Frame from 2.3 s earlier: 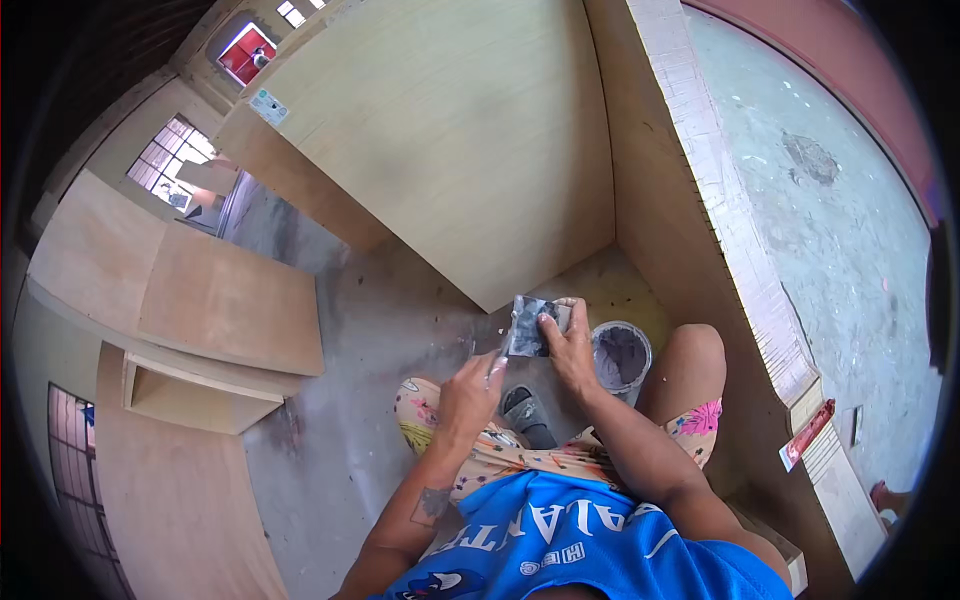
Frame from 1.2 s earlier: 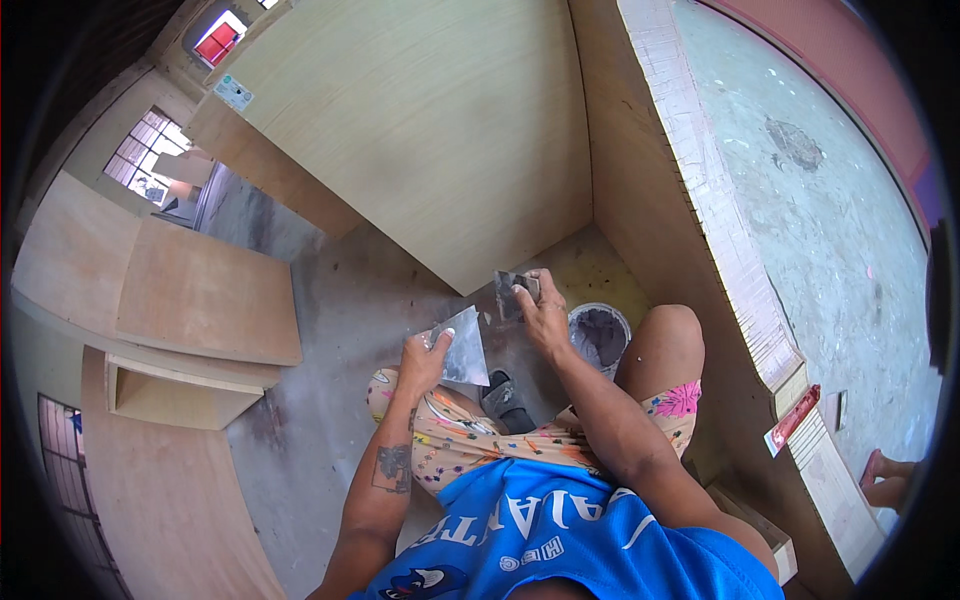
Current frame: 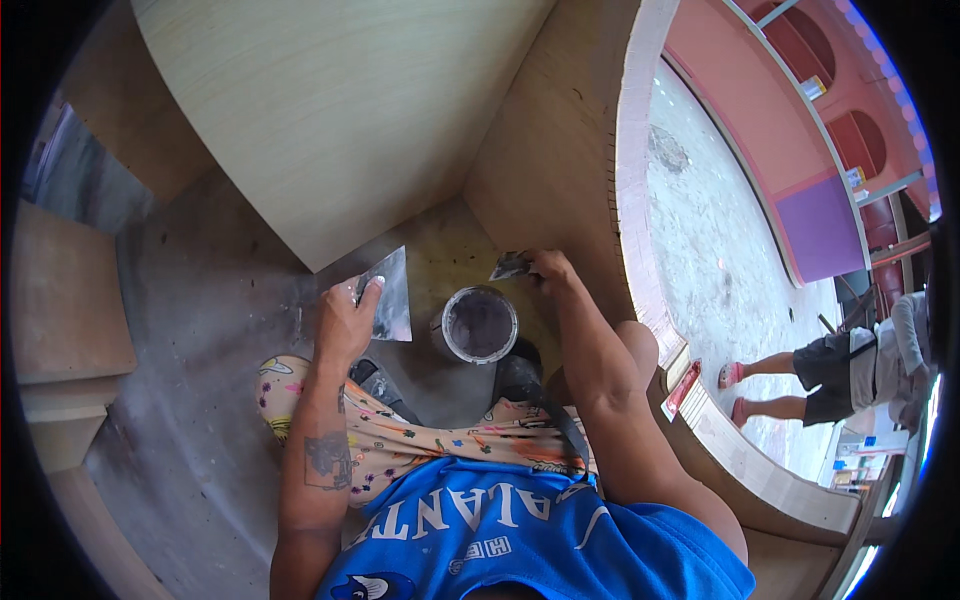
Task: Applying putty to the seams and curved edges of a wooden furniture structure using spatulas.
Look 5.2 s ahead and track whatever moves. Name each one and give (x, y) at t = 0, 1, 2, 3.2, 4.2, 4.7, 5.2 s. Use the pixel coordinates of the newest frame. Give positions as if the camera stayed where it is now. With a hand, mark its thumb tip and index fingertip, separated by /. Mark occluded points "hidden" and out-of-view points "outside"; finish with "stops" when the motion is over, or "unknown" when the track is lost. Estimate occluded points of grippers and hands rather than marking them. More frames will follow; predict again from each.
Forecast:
wide triangular metal putty scraper: (386, 297) (393, 294) (387, 289) (394, 302) (362, 246) (349, 183) (479, 153)
small rectangular putty scraper: (510, 267) (513, 267) (533, 310) (572, 381) (688, 396) (678, 345) (635, 307)
left hand: (378, 280)/(373, 285) (387, 277)/(379, 279) (368, 266)/(360, 278) (386, 285)/(371, 294) (326, 233)/(348, 236) (295, 179)/(330, 182) (428, 133)/(461, 141)
right hand: (523, 252)/(519, 257) (520, 248)/(524, 245) (525, 322)/(522, 318) (571, 396)/(575, 384) (697, 406)/(697, 387) (693, 356)/(690, 340) (651, 316)/(643, 297)

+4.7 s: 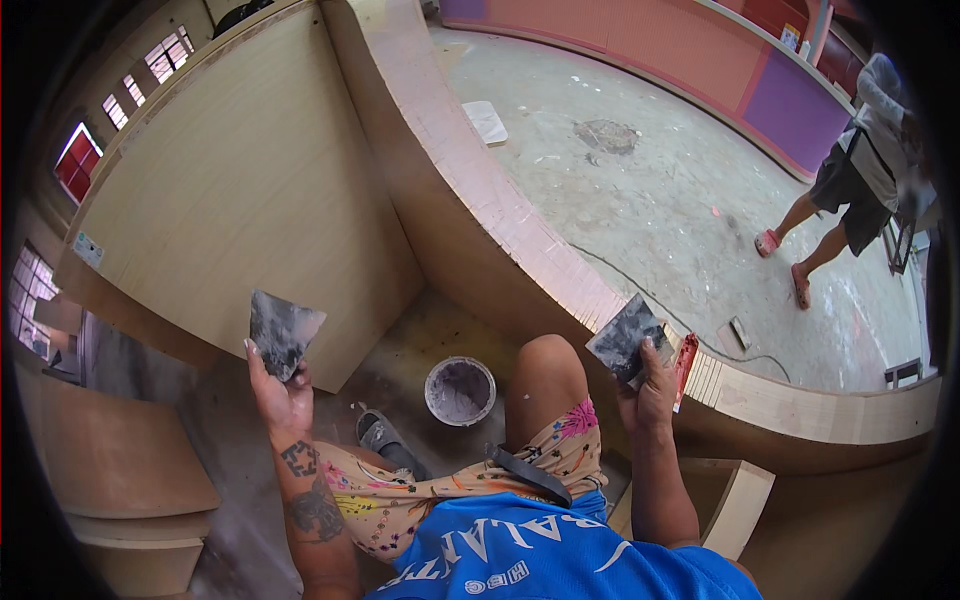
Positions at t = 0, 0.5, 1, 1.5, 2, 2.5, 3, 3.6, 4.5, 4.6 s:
wide triangular metal putty scraper: (282, 331) (347, 276) (327, 277) (293, 274) (297, 272) (308, 270) (312, 265) (317, 263) (328, 286) (326, 285)
small rectangular putty scraper: (629, 339) (546, 329) (504, 325) (463, 330) (509, 283) (422, 102) (467, 130) (479, 134) (426, 282) (421, 273)
left hand: (248, 342)/(272, 335) (303, 283)/(337, 272) (303, 283)/(329, 279) (274, 279)/(305, 277) (278, 274)/(311, 278) (293, 271)/(321, 294) (295, 266)/(323, 290) (302, 264)/(329, 290) (304, 287)/(324, 304) (306, 288)/(325, 311)
right hand: (649, 342)/(644, 327) (561, 330)/(554, 315) (516, 326)/(522, 320) (466, 330)/(460, 311) (517, 284)/(507, 266) (461, 108)/(429, 103) (491, 133)/(466, 139) (506, 145)/(478, 145) (452, 299)/(420, 278) (451, 297)/(421, 273)

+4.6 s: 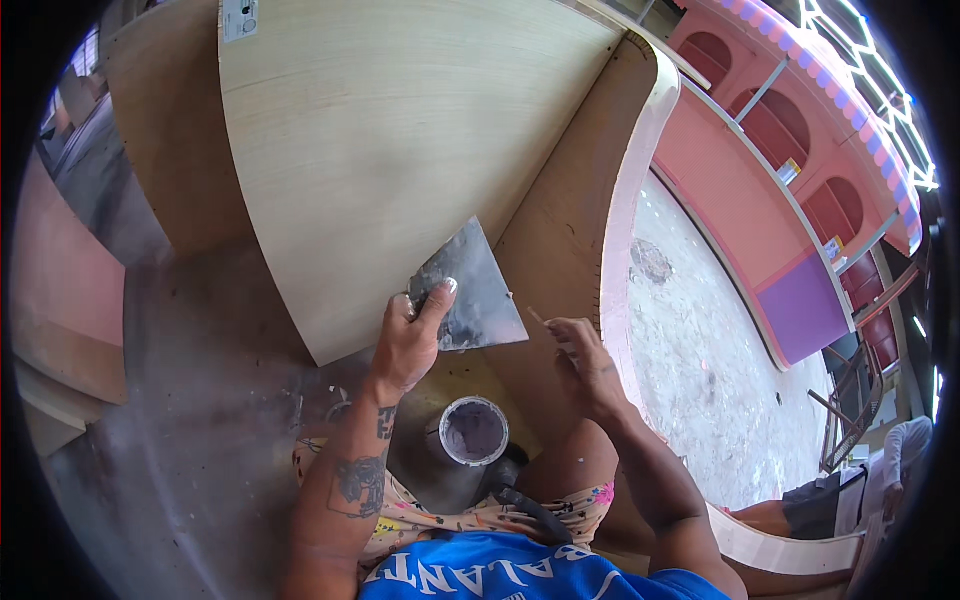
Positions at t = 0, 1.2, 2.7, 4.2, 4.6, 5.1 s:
wide triangular metal putty scraper: (470, 294) (417, 290) (467, 316) (413, 457) (414, 326) (388, 280)
small rectangular putty scraper: (546, 327) (522, 359) (667, 556) (551, 440) (541, 456) (595, 528)
left hand: (446, 284)/(449, 317) (402, 284)/(397, 293) (470, 306)/(438, 317) (411, 361)/(389, 348) (447, 351)/(409, 342) (427, 263)/(382, 267)
right hand: (561, 361)/(551, 329) (511, 374)/(507, 379) (662, 564)/(663, 565) (550, 460)/(556, 427) (547, 473)/(533, 471) (595, 544)/(567, 553)

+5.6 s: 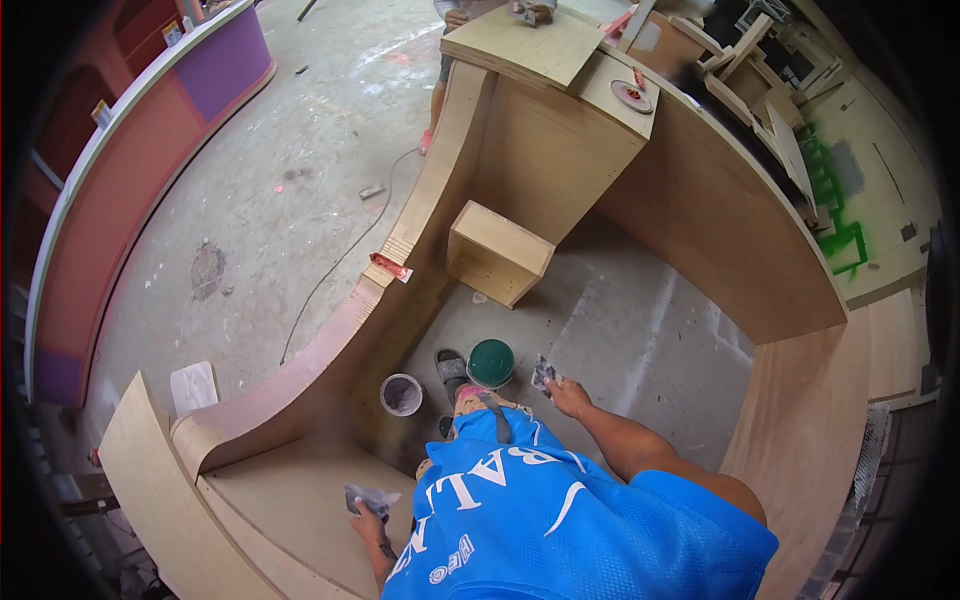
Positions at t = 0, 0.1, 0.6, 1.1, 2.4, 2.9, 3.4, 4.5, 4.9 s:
wide triangular metal putty scraper: (370, 501) (366, 487) (385, 494) (399, 482) (400, 356) (404, 316) (400, 305) (477, 279) (497, 289)
small rectangular putty scraper: (545, 374) (554, 375) (569, 361) (579, 336) (607, 294) (629, 321) (575, 317) (493, 393) (481, 397)
green can with lid: (490, 363) (490, 363) (490, 363) (490, 363) (490, 363) (490, 363) (490, 363) (501, 396) (499, 406)
left hand: (356, 495)/(367, 502) (351, 487)/(364, 494) (371, 493)/(380, 500) (386, 487)/(393, 497) (389, 347)/(394, 367) (401, 309)/(401, 325) (394, 301)/(403, 319) (474, 275)/(472, 283) (497, 299)/(497, 290)
right hand: (546, 379)/(557, 386) (554, 381)/(563, 391) (571, 368)/(581, 386) (583, 343)/(595, 359) (612, 294)/(606, 308) (630, 319)/(630, 338) (582, 313)/(590, 330) (491, 394)/(489, 397) (492, 400)/(489, 405)

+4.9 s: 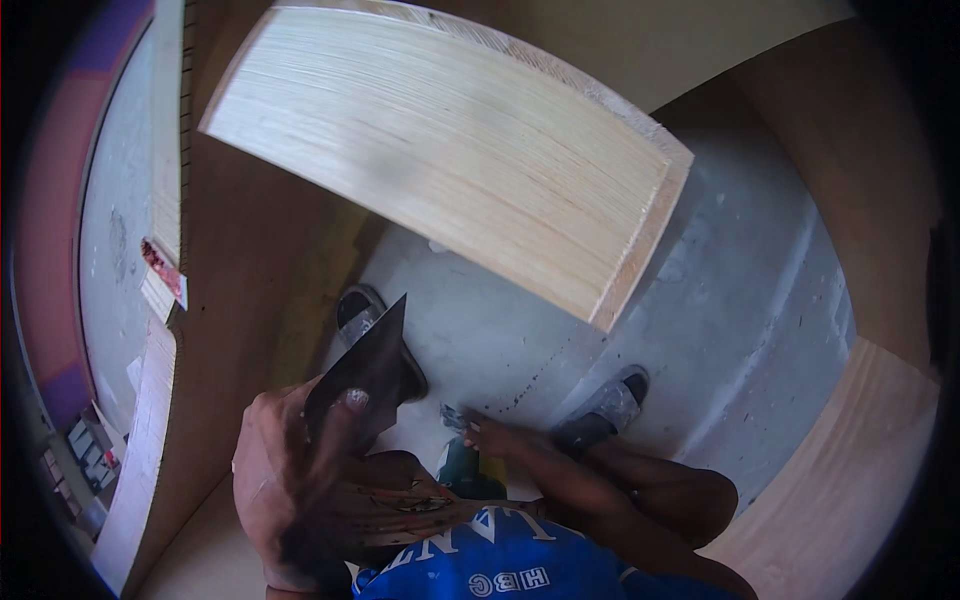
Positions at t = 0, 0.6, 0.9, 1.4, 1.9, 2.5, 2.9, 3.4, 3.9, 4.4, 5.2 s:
wide triangular metal putty scraper: (365, 375) (317, 419) (391, 466) (71, 338) (60, 323) (67, 357) (73, 337) (75, 326) (80, 268) (75, 304) (79, 313)
small rectangular putty scraper: (454, 420) (563, 375) (564, 471) (58, 307) (35, 279) (46, 333) (57, 309) (75, 275) (101, 191) (75, 238) (84, 262)
light wooden drawer: (447, 157) (447, 157) (447, 157) (449, 186) (491, 116) (516, 133) (574, 246) (536, 318) (544, 262) (545, 230) (552, 234)
left hand: (358, 426)/(350, 400) (304, 430)/(302, 419) (370, 478)/(406, 464) (82, 371)/(92, 324) (50, 325)/(57, 285) (53, 358)/(56, 327) (59, 335)/(65, 310) (79, 327)/(84, 300) (100, 302)/(86, 268) (91, 307)/(85, 278) (109, 318)/(77, 278)
right hand: (470, 435)/(471, 430) (556, 407)/(550, 396) (555, 507)/(557, 463) (396, 362)/(539, 178) (539, 179)/(523, 9) (622, 162)/(657, 47) (704, 333)/(711, 268) (622, 434)/(616, 432) (617, 358)/(619, 346) (597, 368)/(600, 368) (592, 352)/(571, 353)

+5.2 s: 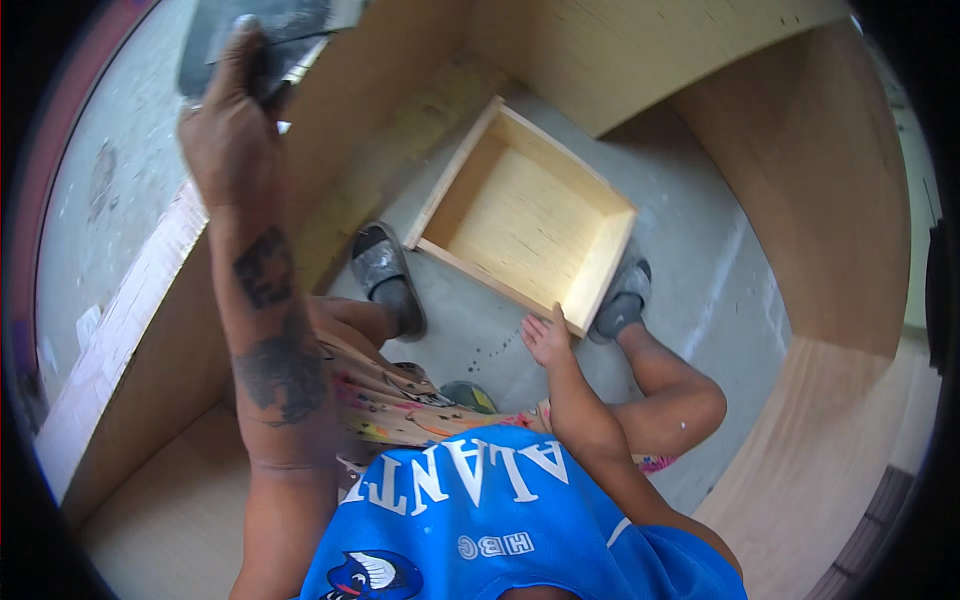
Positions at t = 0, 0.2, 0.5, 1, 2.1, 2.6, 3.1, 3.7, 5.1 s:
wide triangular metal putty scraper: (228, 54) (250, 29) (281, 28) hidden (259, 73) (238, 69) (218, 58) (276, 43) (329, 11)
small rectangular putty scraper: (293, 15) (315, 3) (347, 6) hidden hidden hidden (277, 4) (342, 14) outside
light wooden drawer: (522, 217) (518, 214) (530, 214) (539, 210) (537, 213) (535, 208) (541, 209) (545, 213) (641, 198)
left hand: (274, 69)/(248, 30) (275, 41)/(269, 11) (298, 21)/(307, 11) (287, 5)/(306, 5) (206, 27)/(226, 6) (241, 52)/(235, 32) (232, 46)/(242, 40) (292, 43)/(295, 38) (342, 12)/(349, 18)
right hand: (560, 305)/(538, 315) (547, 301)/(530, 312) (564, 299)/(553, 302) (580, 295)/(571, 302) (544, 300)/(564, 286) (501, 289)/(516, 268) (540, 304)/(550, 283) (535, 299)/(544, 287) (671, 171)/(679, 179)

